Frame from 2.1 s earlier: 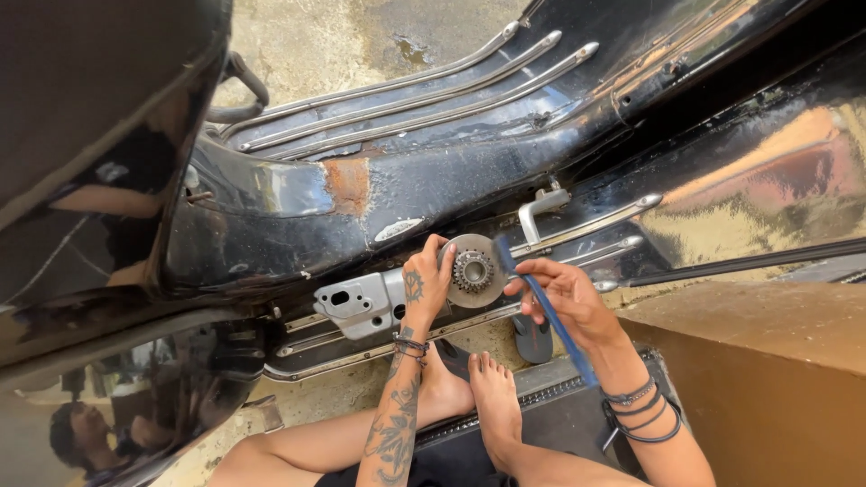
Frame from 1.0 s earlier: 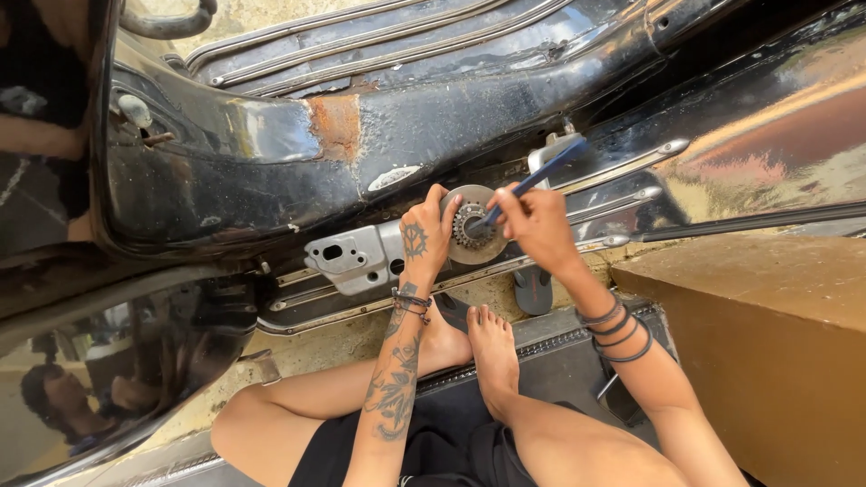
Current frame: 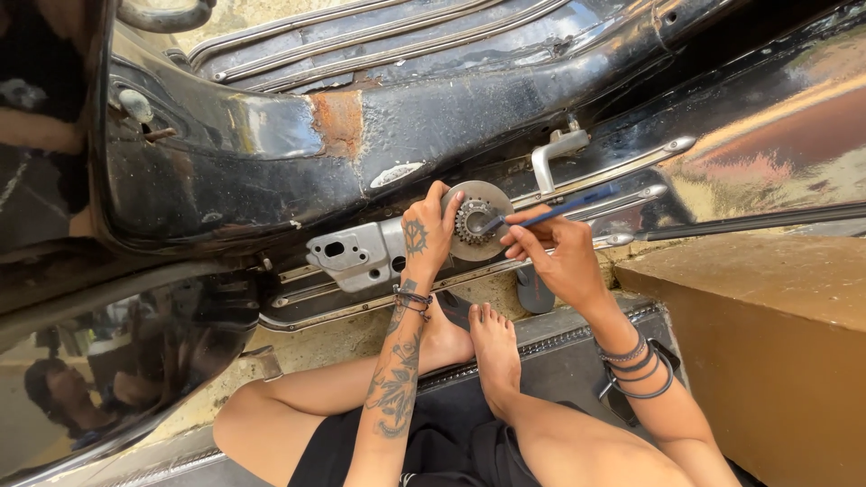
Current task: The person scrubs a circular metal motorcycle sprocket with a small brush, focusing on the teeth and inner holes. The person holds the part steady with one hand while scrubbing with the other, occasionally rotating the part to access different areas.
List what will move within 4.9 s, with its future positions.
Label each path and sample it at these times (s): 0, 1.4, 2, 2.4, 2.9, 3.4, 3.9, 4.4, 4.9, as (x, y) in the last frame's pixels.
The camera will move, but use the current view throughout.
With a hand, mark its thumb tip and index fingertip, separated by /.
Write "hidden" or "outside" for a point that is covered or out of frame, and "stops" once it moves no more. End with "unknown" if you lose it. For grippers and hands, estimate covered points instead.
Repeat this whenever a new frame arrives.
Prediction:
small blue-handled brush: (547, 215) (499, 270) (510, 270) (516, 258) (512, 257) (517, 245) (511, 220) (544, 188) (540, 197)
right hand: (516, 228)/(506, 221) (480, 244)/(477, 241) (488, 242)/(483, 237) (494, 229)/(490, 226) (482, 240)/(480, 238) (478, 228)/(487, 230) (477, 206)/(488, 218) (504, 188)/(504, 211) (495, 196)/(496, 216)

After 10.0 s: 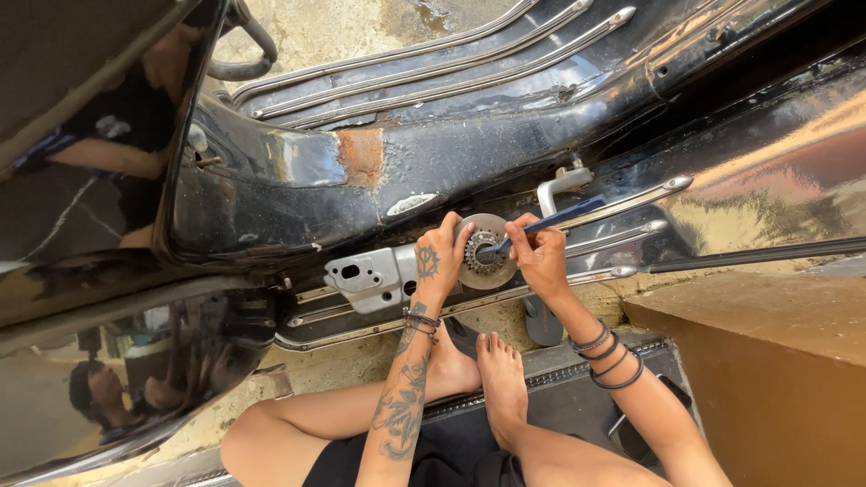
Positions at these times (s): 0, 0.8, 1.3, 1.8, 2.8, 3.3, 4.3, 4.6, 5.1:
small blue-handled brush: (547, 223) (546, 223) (538, 239) (517, 281) (518, 306) (548, 270) (544, 265) (551, 269) (542, 270)
right hand: (508, 223)/(506, 247) (504, 222)/(505, 245) (499, 236)/(498, 244) (489, 265)/(490, 262) (492, 267)/(489, 266) (502, 259)/(506, 257) (519, 247)/(519, 239) (525, 253)/(524, 242) (536, 258)/(511, 248)

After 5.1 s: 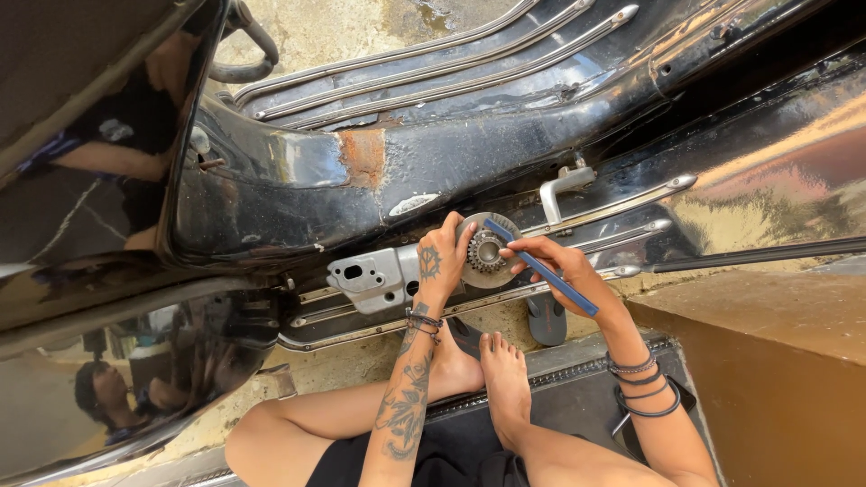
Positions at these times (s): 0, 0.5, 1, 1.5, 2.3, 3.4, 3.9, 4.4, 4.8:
small blue-handled brush: (543, 269) (535, 269) (534, 274) (538, 246) (552, 255) stops
right hand: (537, 257)/(512, 247) (520, 354)/(511, 231) (578, 360)/(520, 236) (549, 251)/(536, 237) (545, 243)/(541, 237) (548, 242)/(547, 242) (546, 241)/(547, 241) (543, 243)/(546, 238) (540, 248)/(540, 240)

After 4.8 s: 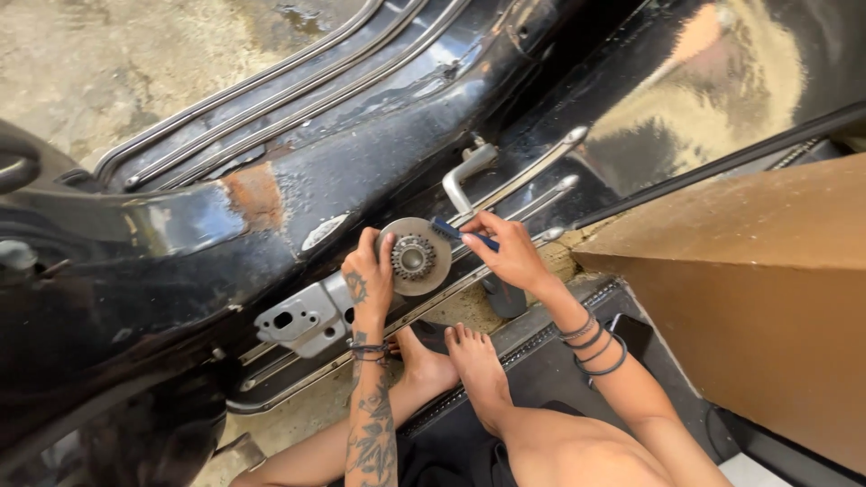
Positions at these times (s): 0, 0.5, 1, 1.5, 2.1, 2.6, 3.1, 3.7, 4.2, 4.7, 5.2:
round metal sprocket disc: (413, 256) (413, 256) (414, 255) (415, 255) (414, 257) (414, 257) (414, 257) (413, 257) (436, 309) (486, 384) outside
small blue-handled brush: (480, 241) (481, 238) (484, 241) (484, 243) (481, 243) (482, 249) (486, 245) (465, 241) (488, 263) (528, 313) (597, 367)
left hand: (390, 234)/(385, 239) (393, 232)/(387, 239) (394, 232)/(388, 240) (394, 232)/(387, 240) (393, 233)/(388, 241) (393, 232)/(387, 242) (392, 232)/(387, 242) (392, 231)/(385, 238) (395, 264)/(398, 274) (431, 332)/(412, 294) (519, 435)/(481, 377)
right hand: (465, 240)/(463, 232) (468, 236)/(466, 226) (468, 238)/(465, 232) (470, 240)/(466, 233) (467, 242)/(464, 237) (466, 247)/(463, 242) (470, 246)/(467, 237) (446, 253)/(443, 236) (468, 275)/(465, 263) (511, 332)/(513, 316) (569, 380)/(567, 365)

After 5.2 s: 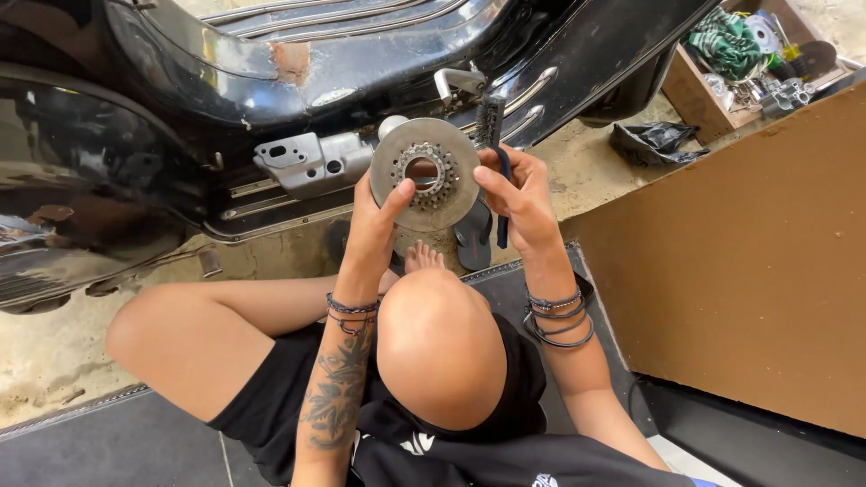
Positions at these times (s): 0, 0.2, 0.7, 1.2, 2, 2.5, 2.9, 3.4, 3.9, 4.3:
round metal sprocket disc: (425, 174) (424, 165) (379, 90) (367, 88) (384, 92) (385, 99) (370, 107) (370, 107) (382, 113) (396, 123)
small blue-handled brush: (502, 166) (499, 156) (445, 105) (428, 126) (444, 133) (447, 131) (435, 136) (426, 116) (439, 120) (440, 140)
left hand: (419, 179)/(407, 152) (414, 163)/(403, 144) (392, 87)/(386, 93) (391, 105)/(381, 100) (395, 117)/(385, 110) (392, 124)/(384, 116) (395, 94)/(383, 79) (393, 104)/(379, 88) (399, 86)/(393, 90) (402, 114)/(400, 109)
right hand: (476, 170)/(479, 163) (476, 162)/(477, 154) (415, 118)/(426, 102) (401, 136)/(413, 133) (429, 132)/(432, 140) (437, 132)/(441, 118) (433, 141)/(431, 128) (425, 120)/(422, 109) (436, 124)/(429, 103) (432, 134)/(423, 109)

